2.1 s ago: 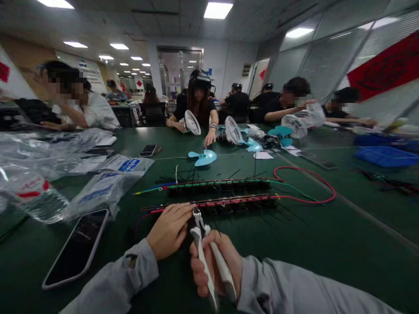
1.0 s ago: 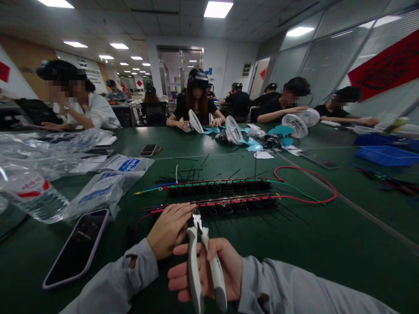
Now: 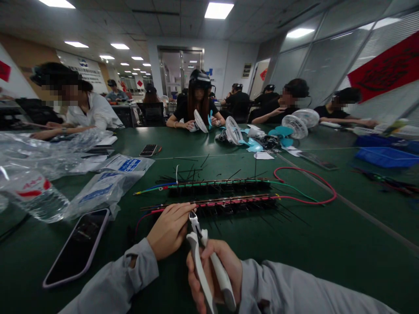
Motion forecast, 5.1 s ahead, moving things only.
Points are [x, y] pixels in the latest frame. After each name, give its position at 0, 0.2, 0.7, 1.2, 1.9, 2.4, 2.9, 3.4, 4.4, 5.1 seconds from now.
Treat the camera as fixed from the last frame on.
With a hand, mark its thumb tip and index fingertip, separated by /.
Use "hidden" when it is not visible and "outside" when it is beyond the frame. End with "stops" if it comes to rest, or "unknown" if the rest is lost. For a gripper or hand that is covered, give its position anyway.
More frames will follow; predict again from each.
white and grey cutting pliers: [205, 257] [204, 261] [202, 257] [201, 256] [200, 255] [202, 253] [203, 252] [203, 249] [202, 245] [206, 245]
right hand: [203, 252]/[189, 265] [205, 265]/[178, 272] [205, 260]/[180, 263] [207, 258]/[180, 259] [207, 257]/[180, 259] [204, 255]/[184, 255] [205, 252]/[187, 257] [204, 246]/[186, 248] [207, 241]/[178, 237] [204, 239]/[187, 243]

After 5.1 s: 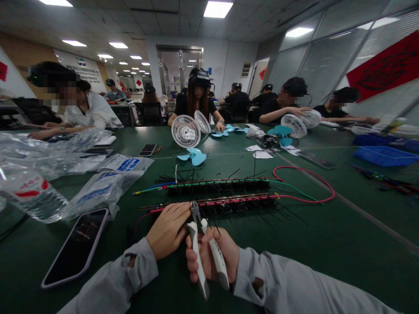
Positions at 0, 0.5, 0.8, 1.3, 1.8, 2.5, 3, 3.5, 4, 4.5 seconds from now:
right hand: [204, 237]/[186, 241] [202, 233]/[193, 241] [201, 234]/[193, 241] [201, 234]/[193, 242] [203, 242]/[183, 246] [206, 243]/[179, 247] [204, 242]/[181, 246] [202, 242]/[186, 242] [205, 239]/[193, 245] [202, 232]/[194, 244]

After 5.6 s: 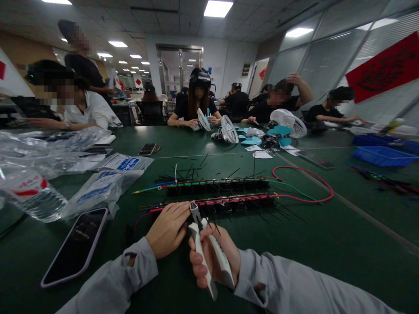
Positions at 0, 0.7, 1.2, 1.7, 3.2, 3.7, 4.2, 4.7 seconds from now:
right hand: [202, 230]/[194, 244] [207, 236]/[185, 237] [208, 235]/[178, 238] [205, 233]/[192, 240] stops

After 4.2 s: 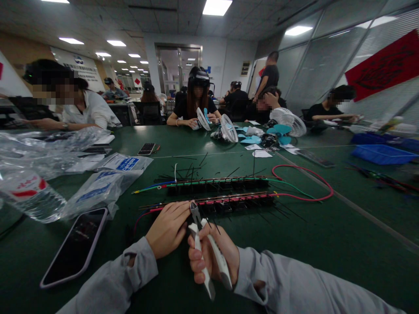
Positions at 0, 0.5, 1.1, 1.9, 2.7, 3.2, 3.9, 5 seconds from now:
right hand: [200, 233]/[194, 243] [200, 233]/[193, 242] [201, 233]/[194, 243] [205, 238]/[179, 246] [203, 233]/[188, 240] [205, 232]/[190, 240] [202, 229]/[193, 243] [202, 239]/[176, 249]

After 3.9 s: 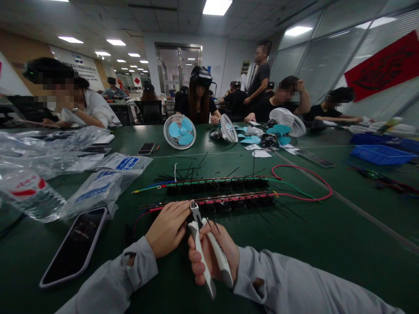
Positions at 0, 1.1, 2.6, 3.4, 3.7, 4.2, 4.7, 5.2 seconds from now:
right hand: [203, 229]/[193, 242] [203, 238]/[176, 248] [203, 233]/[190, 241] [200, 232]/[192, 246] [199, 233]/[191, 248] [201, 234]/[189, 245] [206, 231]/[184, 236] [203, 230]/[191, 239]

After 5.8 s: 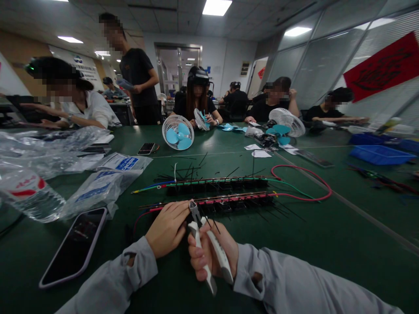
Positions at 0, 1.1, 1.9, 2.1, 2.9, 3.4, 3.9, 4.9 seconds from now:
right hand: [202, 227]/[196, 240] [204, 231]/[184, 242] [205, 235]/[181, 248] [205, 235]/[182, 247] [203, 228]/[192, 243] [200, 226]/[194, 242] [200, 227]/[193, 242] [204, 226]/[186, 237]

